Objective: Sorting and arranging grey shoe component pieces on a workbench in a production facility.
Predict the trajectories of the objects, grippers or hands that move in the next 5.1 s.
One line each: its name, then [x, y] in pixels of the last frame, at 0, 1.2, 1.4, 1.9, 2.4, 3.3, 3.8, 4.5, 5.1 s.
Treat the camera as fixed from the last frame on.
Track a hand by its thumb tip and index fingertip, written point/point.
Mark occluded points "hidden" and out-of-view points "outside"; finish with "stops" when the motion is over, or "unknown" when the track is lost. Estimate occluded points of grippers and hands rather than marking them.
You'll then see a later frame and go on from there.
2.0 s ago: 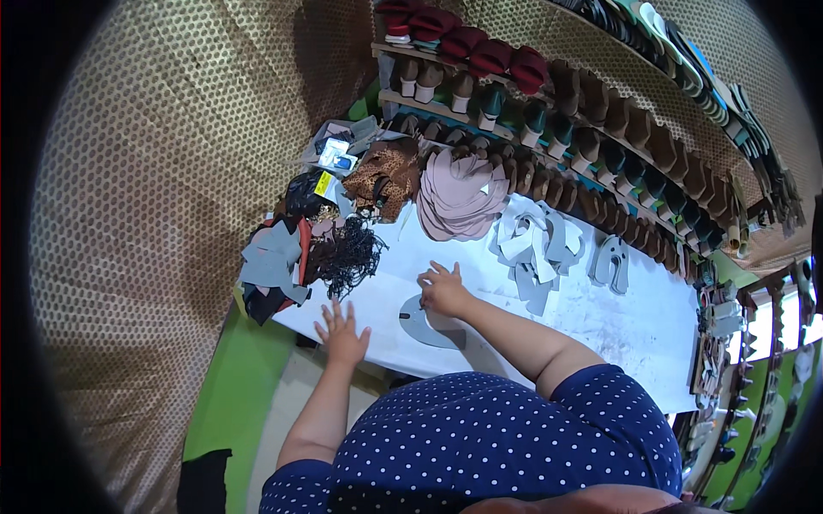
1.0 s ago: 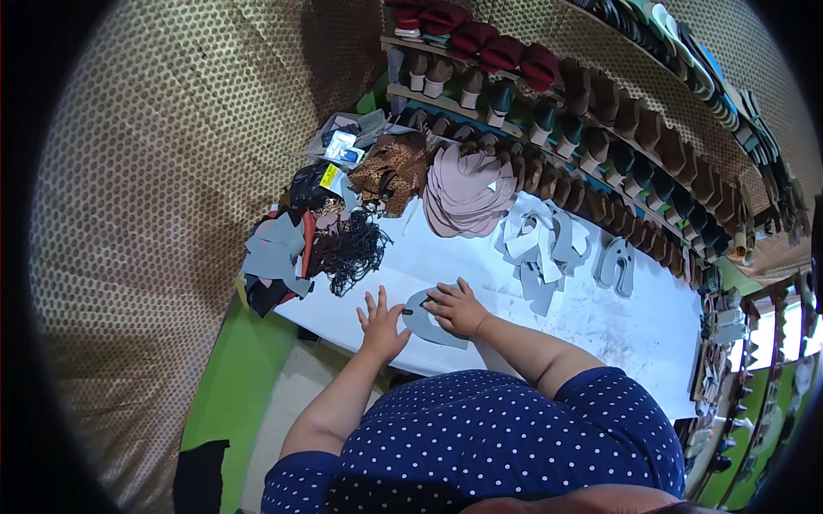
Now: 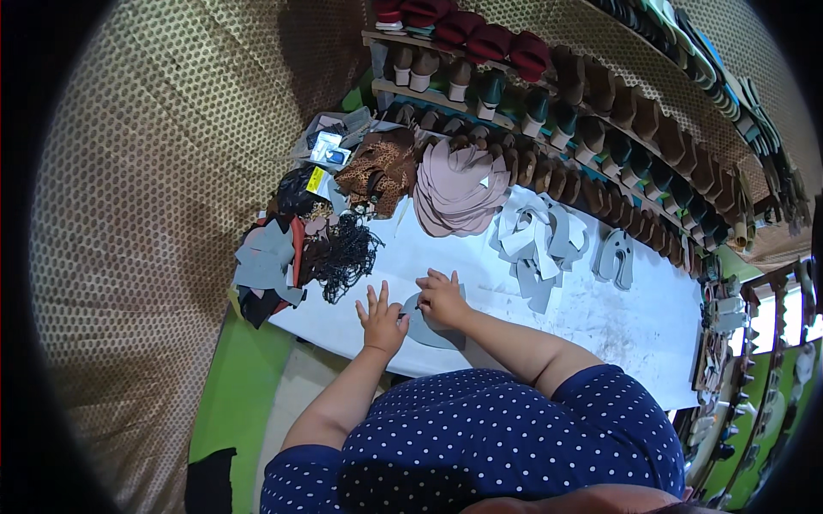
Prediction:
left hand: [407, 319]/[400, 311] [408, 321]/[401, 317] [410, 319]/[406, 319] [417, 310]/[415, 313] [414, 315]/[413, 310] [408, 315]/[408, 321] [405, 315]/[405, 320] [424, 337]/[418, 304] [336, 309]/[322, 291]
right hand: [421, 306]/[422, 303] [432, 320]/[420, 309] [435, 325]/[421, 309] [436, 322]/[426, 305] [438, 312]/[430, 298] [438, 312]/[431, 298] [439, 310]/[431, 284] stops

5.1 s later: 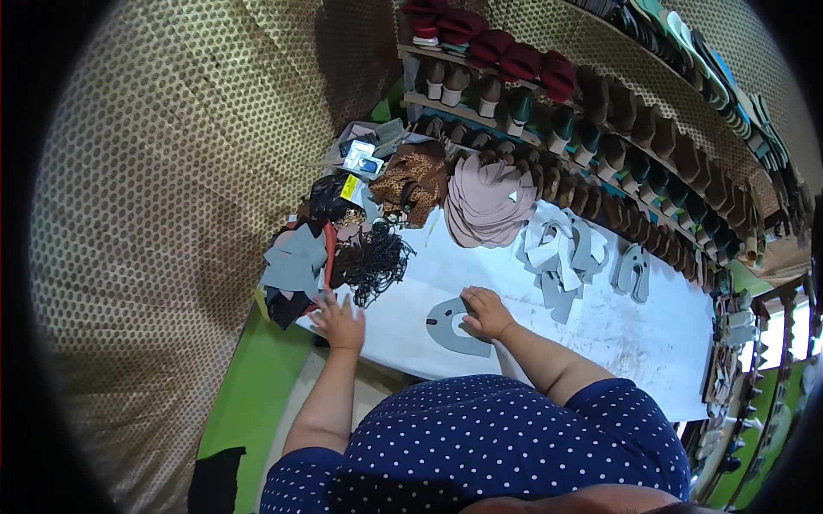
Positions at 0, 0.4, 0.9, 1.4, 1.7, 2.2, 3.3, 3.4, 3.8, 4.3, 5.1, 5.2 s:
grey U-shaped shoe upper piece: [446, 328] [446, 328] [446, 326] [446, 329] [456, 310] [451, 315] [447, 318] [447, 318] [449, 316] [455, 314] [455, 314] [460, 322]
left hand: [364, 314]/[350, 297] [350, 306]/[347, 299] [356, 303]/[353, 300] [377, 307]/[375, 302] [424, 324]/[424, 319] [428, 353]/[426, 311] [433, 337]/[426, 309] [431, 334]/[423, 310] [435, 332]/[427, 323] [440, 335]/[434, 335] [439, 337]/[438, 331] [438, 342]/[441, 334]
right hand: [464, 319]/[463, 293] [464, 319]/[464, 294] [464, 318]/[466, 292] [451, 316]/[453, 288] [429, 328]/[428, 323] [448, 334]/[443, 328] [448, 354]/[445, 336] stops

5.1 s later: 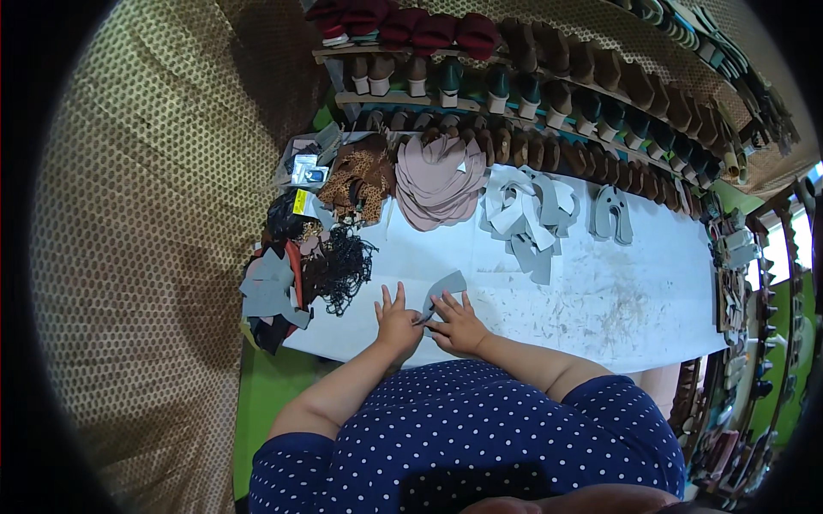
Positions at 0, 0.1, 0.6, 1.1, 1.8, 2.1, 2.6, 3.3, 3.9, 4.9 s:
grey U-shaped shoe upper piece: [435, 299] [440, 306] [436, 318] [431, 319] [429, 320] [432, 318] [434, 318] [438, 309] [427, 309] [425, 302]
left hand: [423, 326]/[421, 320] [423, 331]/[425, 323] [420, 323]/[421, 319] [419, 318]/[418, 320] [418, 323]/[415, 313] [428, 334]/[421, 326] [408, 319]/[403, 315] [433, 316]/[426, 285] [367, 323]/[337, 298] [355, 316]/[325, 296]
right hand: [434, 338]/[426, 324] [437, 340]/[429, 324] [437, 341]/[435, 331] [438, 339]/[434, 325] [438, 338]/[433, 319] [439, 336]/[436, 307] [445, 324]/[450, 294] [496, 294]/[515, 273] [490, 296]/[508, 273] [420, 339]/[406, 304]

